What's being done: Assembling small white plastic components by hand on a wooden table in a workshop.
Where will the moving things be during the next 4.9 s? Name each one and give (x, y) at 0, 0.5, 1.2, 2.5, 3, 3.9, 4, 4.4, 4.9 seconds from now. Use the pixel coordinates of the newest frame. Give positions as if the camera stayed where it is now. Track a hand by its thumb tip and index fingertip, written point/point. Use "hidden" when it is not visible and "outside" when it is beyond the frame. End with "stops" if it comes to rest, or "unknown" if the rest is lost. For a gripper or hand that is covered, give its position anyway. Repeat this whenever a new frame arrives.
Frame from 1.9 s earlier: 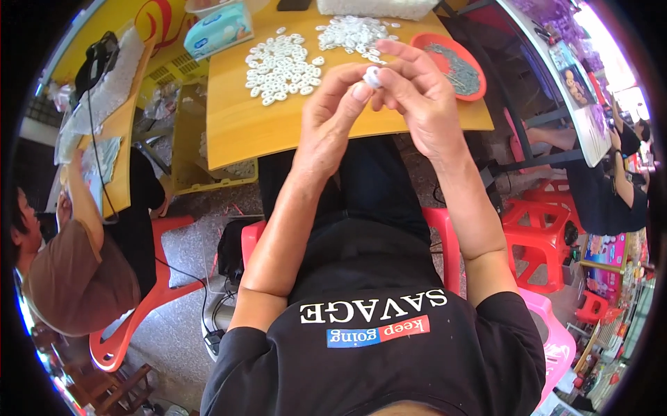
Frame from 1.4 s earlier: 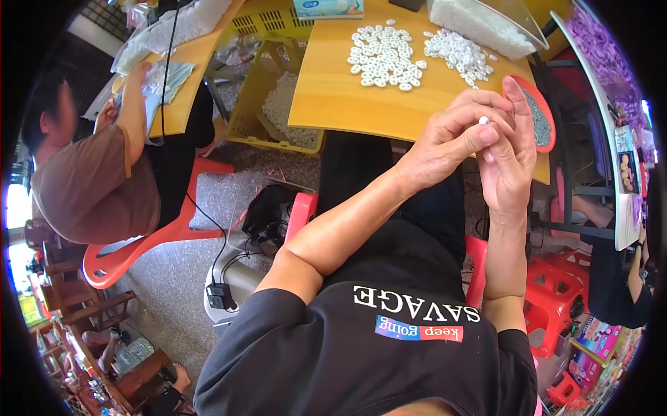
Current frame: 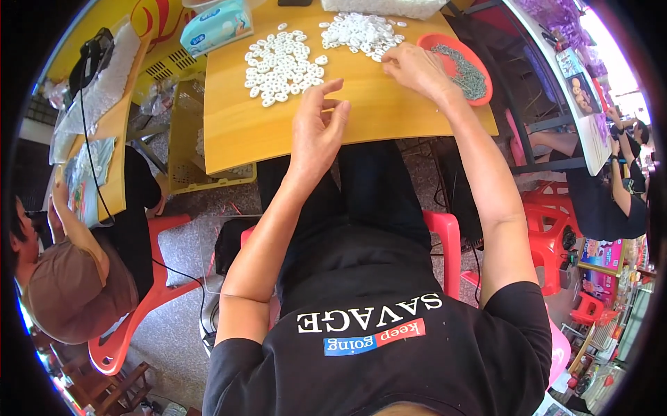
white oval plastic piece: hidden hidden (358, 80) (366, 80) (372, 90) stops
left hand: (345, 105)/(339, 84) (344, 110)/(341, 92) (356, 86)/(350, 77) (358, 80)/(362, 76) (368, 90)/(371, 91) (369, 92)/(367, 91) stops
right hand: (389, 65)/(390, 62) (365, 50)/(369, 47) (367, 76)/(361, 84) (374, 87)/(374, 86) (405, 70)/(408, 68) (443, 65)/(444, 64) (442, 65)/(444, 64) (449, 60)/(451, 59) (437, 63)/(442, 66)

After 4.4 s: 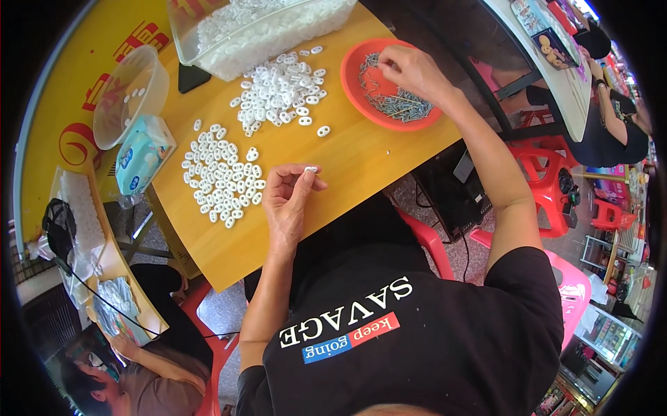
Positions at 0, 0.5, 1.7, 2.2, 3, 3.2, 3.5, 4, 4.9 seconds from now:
white oval plastic piece: (311, 168) (311, 169) (291, 151) (289, 149) (286, 146) (288, 150) (304, 167) (311, 182) (310, 179)
thin metal pin: hidden hidden (300, 151) (299, 151) (290, 138) (292, 153) (308, 168) (310, 172) (312, 177)
left hand: (308, 173)/(306, 169) (309, 173)/(305, 169) (289, 157)/(288, 153) unknown
right hand: (384, 67)/(386, 63) (372, 78)/(378, 76) (301, 142)/(296, 141) (299, 141)/(298, 140) (300, 132)/(299, 127) (300, 145)/(302, 134) (316, 164)/(319, 154) (319, 184)/(325, 178) (317, 176)/(323, 174)

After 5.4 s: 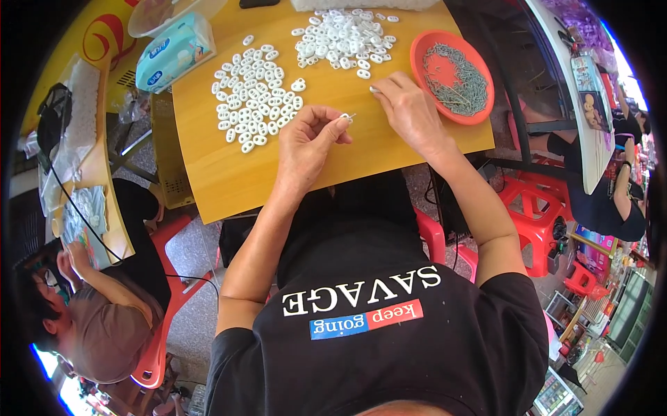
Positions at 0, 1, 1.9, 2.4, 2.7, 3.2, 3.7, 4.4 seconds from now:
white oval plastic piece: (346, 118) (345, 98) (348, 101) (350, 100) (353, 100) (346, 106) (324, 138) hidden
white oval two-hole plastic piece: (374, 89) (358, 88) (358, 93) (351, 99) (355, 97) (347, 102) (322, 137) hidden
thin metal pin: (352, 114) (352, 96) (353, 101) hidden hidden hidden hidden hidden
left hand: (344, 120)/(341, 119) (343, 101)/(340, 94) (348, 104)/(343, 102) (348, 102)/(344, 103) (351, 103)/(347, 103) (338, 108)/(338, 95) (333, 139)/(350, 127) (154, 142)/(147, 139)
right hand: (380, 95)/(379, 86) (365, 95)/(357, 81) (368, 92)/(361, 79) (364, 95)/(355, 84) (364, 95)/(360, 87) (358, 97)/(352, 81) (338, 135)/(330, 99) (301, 85)/(303, 79)

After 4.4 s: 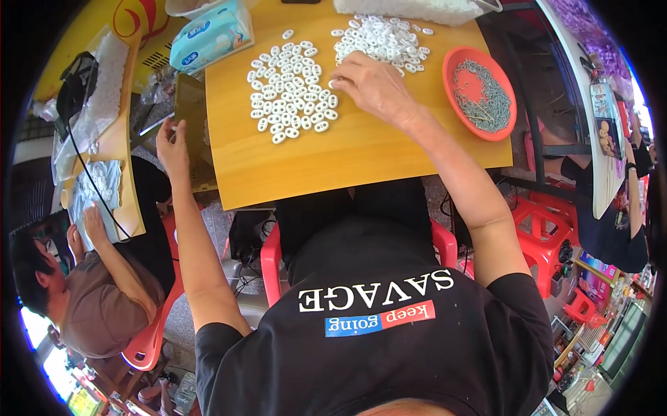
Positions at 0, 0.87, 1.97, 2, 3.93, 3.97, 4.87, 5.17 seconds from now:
white oval plastic piece: (332, 83) (387, 86) (396, 118) (397, 118) (387, 105) stops
thin metal pin: hidden hidden (473, 83) (472, 83) (393, 108) stops
left hand: (180, 123)/(172, 119) (379, 99)/(379, 92) (394, 115)/(392, 116) (393, 116)/(391, 118) (384, 106)/(384, 108) stops
right hand: (337, 84)/(339, 79) (398, 87)/(392, 77) (468, 94)/(466, 88) (485, 88)/(483, 83) (397, 106)/(395, 104) (397, 107)/(395, 105) (395, 107)/(397, 106) (401, 106)/(405, 103)

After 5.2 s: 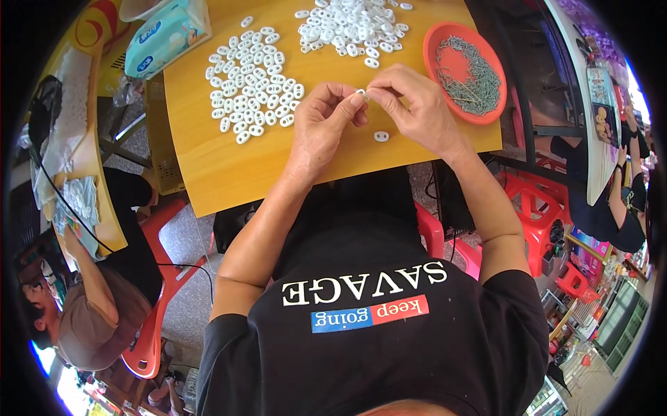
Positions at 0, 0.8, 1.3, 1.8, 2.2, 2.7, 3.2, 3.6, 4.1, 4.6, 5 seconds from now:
white oval plastic piece: (361, 93) (352, 86) (355, 89) (357, 91) (358, 93) (356, 89) (358, 87) (334, 113) (237, 109) hidden hidden
white oval two-hole plastic piece: (381, 136) (381, 136) (380, 92) (370, 82) (369, 86) (358, 85) (362, 83) (334, 112) (237, 109) hidden hidden
left hand: (359, 95)/(360, 97) (349, 89)/(352, 88) (350, 91)/(352, 90) (354, 92)/(354, 92) (355, 93)/(354, 94) (352, 91)/(352, 94) (349, 91)/(357, 89) (337, 118)/(360, 108) (238, 109)/(251, 93) (142, 120)/(128, 116) (248, 108)/(238, 87)
right hand: (375, 92)/(380, 88) (381, 119)/(385, 110) (391, 93)/(379, 81) (383, 82)/(374, 72) (379, 87)/(373, 77) (366, 91)/(364, 80) (372, 84)/(366, 65) (352, 114)/(346, 62) (320, 119)/(308, 87) (337, 52)/(335, 47) (330, 65)/(334, 62)

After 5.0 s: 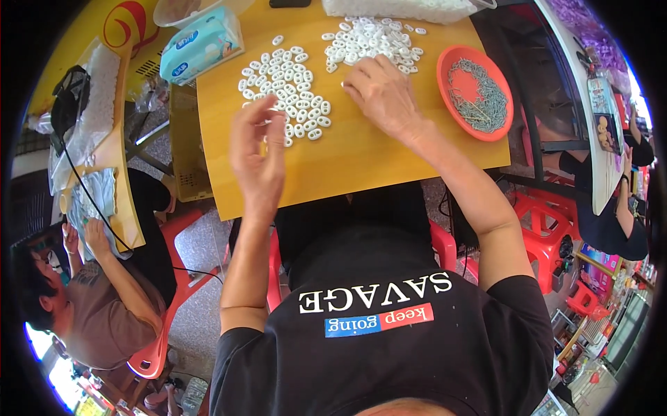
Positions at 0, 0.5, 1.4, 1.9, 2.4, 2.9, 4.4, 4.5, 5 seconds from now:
white oval plastic piece: (343, 84) (357, 95) (385, 121) (372, 119) (373, 119) (370, 110) (373, 109) stops
left hand: (281, 119)/(272, 99) (341, 131)/(342, 115) (381, 128)/(380, 116) (369, 121)/(369, 111) (370, 123)/(369, 113) (369, 112)/(369, 104) (371, 113)/(372, 112) (372, 114)/(372, 112) (377, 117)/(375, 117)
right hand: (353, 85)/(357, 82) (363, 118)/(360, 110) (400, 116)/(391, 117) (466, 88)/(464, 85) (465, 90)/(469, 89) (428, 93)/(418, 84) (383, 107)/(383, 107) (382, 109)/(382, 108) (388, 111)/(392, 107)

